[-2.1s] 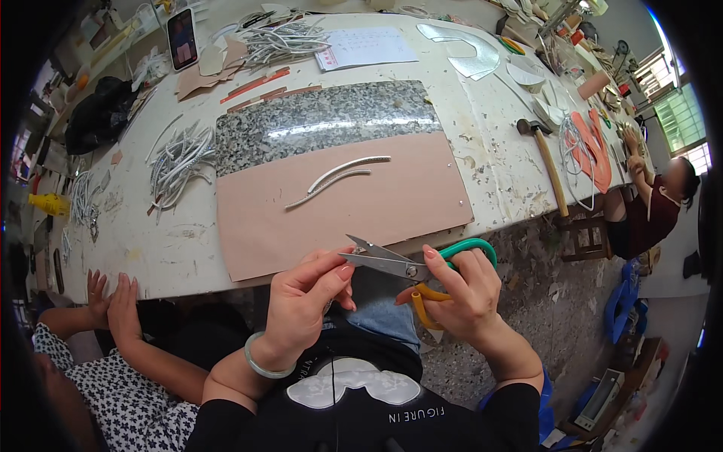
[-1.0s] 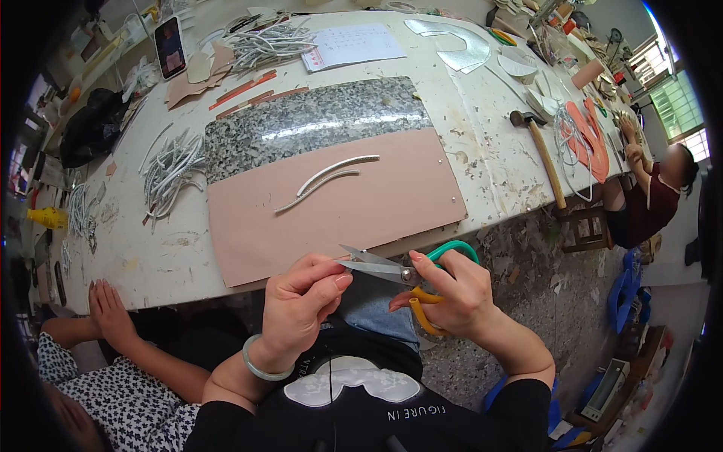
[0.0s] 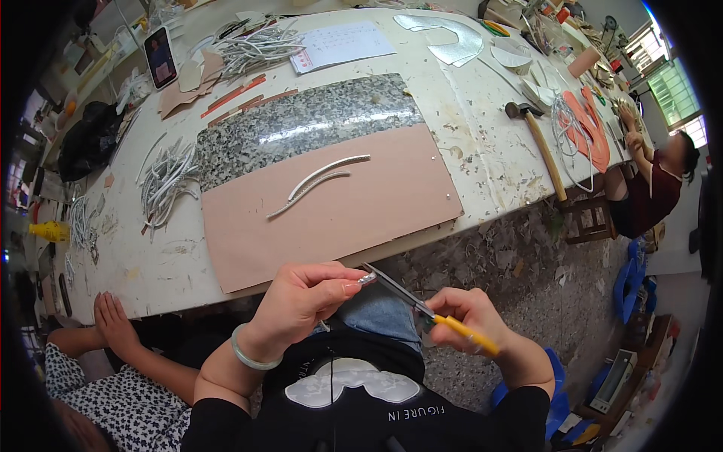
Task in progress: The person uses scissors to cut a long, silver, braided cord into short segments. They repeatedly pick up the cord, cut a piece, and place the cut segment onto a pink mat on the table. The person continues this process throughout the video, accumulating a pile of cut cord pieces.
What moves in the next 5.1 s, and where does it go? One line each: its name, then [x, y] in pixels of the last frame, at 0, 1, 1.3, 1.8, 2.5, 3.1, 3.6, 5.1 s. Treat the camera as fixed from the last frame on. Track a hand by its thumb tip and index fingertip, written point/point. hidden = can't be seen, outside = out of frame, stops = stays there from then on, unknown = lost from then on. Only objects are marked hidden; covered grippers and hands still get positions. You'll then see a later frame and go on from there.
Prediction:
scissors with green and yellow handles: [427, 311] [421, 288] [424, 287] [463, 268] [446, 272] [427, 240] [396, 250] [387, 260]
short silver cord piece: [339, 294] [351, 297] [356, 298] [177, 152] hidden hidden hidden hidden
short silver cord piece: [325, 167] [325, 167] [325, 167] [325, 167] [330, 147] [227, 169] [328, 274] [335, 273]
left hand: [351, 285]/[364, 278] [358, 294]/[368, 277] [364, 299]/[372, 282] [173, 152]/[170, 133] [339, 146]/[344, 142] [236, 100]/[245, 90] [341, 243]/[357, 232] [341, 268]/[350, 251]
right hand: [422, 345]/[423, 309] [404, 319]/[439, 265] [415, 300]/[443, 261] [448, 280]/[459, 269] [427, 292]/[447, 267] [417, 286]/[439, 234] [401, 291]/[417, 231] [393, 302]/[401, 238]

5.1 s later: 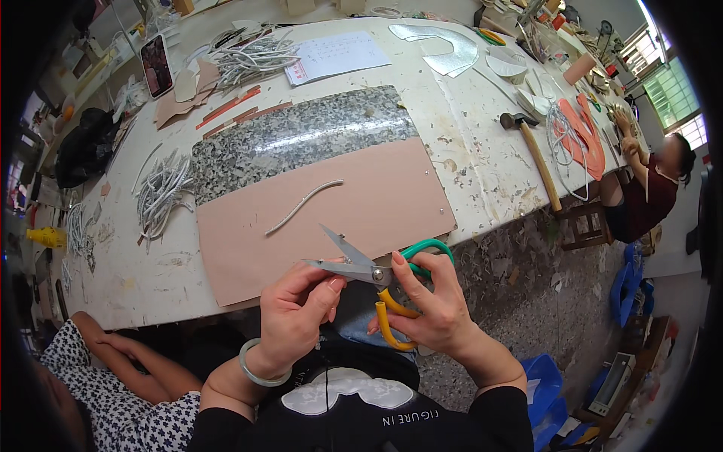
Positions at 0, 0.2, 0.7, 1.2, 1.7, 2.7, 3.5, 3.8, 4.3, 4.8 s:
scissors with green and yellow handles: [381, 276] [381, 277] [437, 265] [472, 268] [398, 275] [395, 279] [395, 282] [402, 285] [405, 285] [474, 265]
short silver cord piece: [329, 288] [329, 289] [343, 293] [361, 285] [325, 293] [329, 300] [329, 297] [337, 294] [342, 291] [253, 250]
left hand: [335, 284]/[344, 267] [334, 284]/[345, 271] [352, 289]/[362, 270] [344, 298]/[349, 281] [326, 267]/[344, 250] [340, 281]/[348, 266] [340, 280]/[348, 268] [348, 286]/[353, 273] [355, 284]/[359, 270] [252, 237]/[259, 215]
right hand: [387, 315]/[394, 255] [389, 316]/[395, 258] [401, 305]/[428, 252] [417, 288]/[447, 254] [394, 305]/[413, 260] [400, 306]/[413, 260] [395, 311]/[411, 266] [399, 313]/[415, 268] [396, 310]/[417, 266] [468, 283]/[463, 262]

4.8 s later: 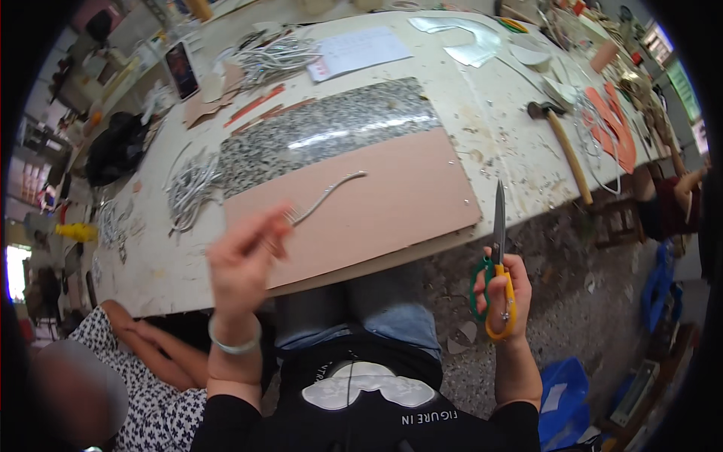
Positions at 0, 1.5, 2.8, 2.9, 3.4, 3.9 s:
scissors with green and yellow handles: [498, 258] [445, 280] [434, 289] [434, 290] [436, 291] [447, 313]
short wavy silver cord piece: [325, 195] [380, 292] [373, 297] [372, 299] [376, 299] [380, 302]
left hand: [272, 227]/[279, 206] [396, 288]/[408, 277] [395, 300]/[399, 291] [395, 303]/[398, 292] [396, 306]/[399, 296] [391, 308]/[402, 296]
right hand: [491, 277]/[487, 255] [429, 310]/[459, 257] [423, 321]/[444, 268] [422, 323]/[444, 268] [421, 320]/[446, 268] [430, 354]/[451, 297]

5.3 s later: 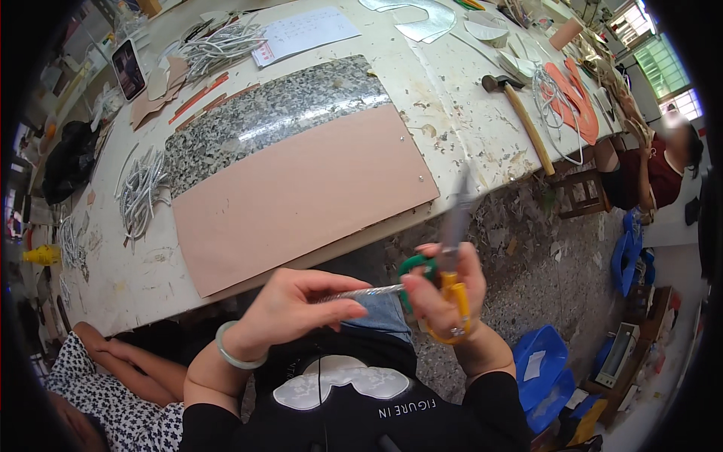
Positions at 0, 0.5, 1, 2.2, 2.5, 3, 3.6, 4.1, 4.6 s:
scissors with green and yellow handles: [448, 260] [383, 300] [407, 266] [501, 266] [481, 274] [455, 277] [451, 278] [444, 281] [444, 294]
short wavy silver cord piece: [364, 293] [326, 289] [332, 293] [389, 279] [394, 295] [378, 299] [368, 299] [365, 298] [373, 298]
left hand: [358, 304]/[364, 292] [328, 251]/[349, 238] [338, 269]/[356, 247] [412, 273]/[412, 290] [416, 274]/[430, 263] [391, 272]/[401, 257] [382, 276]/[390, 265] [383, 276]/[388, 269] [387, 276]/[397, 267]
right hand: [404, 285]/[423, 251] [376, 333]/[393, 276] [394, 293]/[425, 243] [471, 292]/[514, 253] [458, 298]/[498, 257] [453, 294]/[474, 259] [447, 301]/[459, 263] [438, 300]/[451, 266] [435, 312]/[453, 280]

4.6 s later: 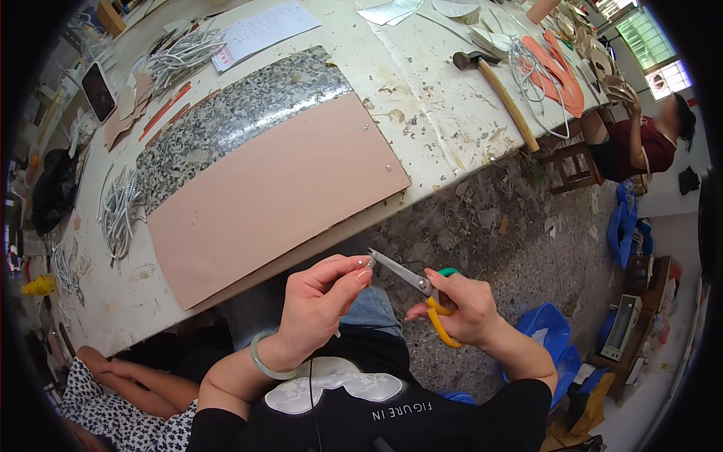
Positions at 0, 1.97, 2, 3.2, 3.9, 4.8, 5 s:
scissors with green and yellow handles: [426, 287] [493, 234] [485, 231] [475, 226] [407, 262] [424, 228] [479, 208]
left hand: [359, 275]/[370, 263] [353, 132]/[338, 89] [358, 144]/[343, 99] [363, 125]/[352, 123] [362, 126]/[350, 125] [351, 140]/[362, 114] [288, 185]/[286, 158]
right hand: [418, 306]/[433, 271] [485, 251]/[488, 233] [478, 248]/[486, 228] [493, 234]/[486, 219] [425, 282]/[428, 257] [433, 249]/[428, 234] [465, 233]/[471, 216]

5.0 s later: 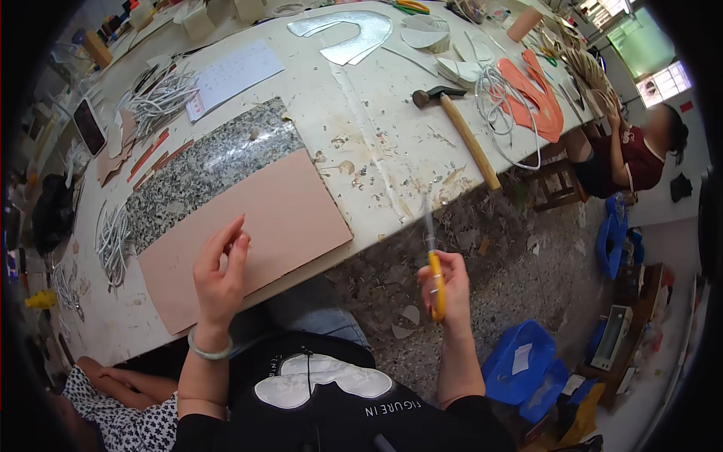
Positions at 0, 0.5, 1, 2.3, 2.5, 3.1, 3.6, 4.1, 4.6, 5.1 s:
scissors with green and yellow handles: [432, 249] [395, 246] [396, 225] [419, 230] [411, 246] [430, 265] [420, 294] [432, 285] [423, 293] [422, 265]
left hand: [245, 241]/[243, 217] [250, 256]/[247, 234] [251, 260]/[248, 239] [250, 255]/[250, 236] [250, 253]/[249, 234] [258, 256]/[258, 238] [258, 261]/[259, 242] [260, 263]/[261, 246] stops
right hand: [415, 273]/[425, 255] [404, 269]/[410, 247] [391, 244]/[399, 231] [429, 248]/[422, 244] [413, 270]/[413, 262] [432, 286]/[415, 274] [437, 314]/[411, 295] [412, 304]/[447, 292] [406, 312]/[431, 303] [407, 278]/[437, 260]

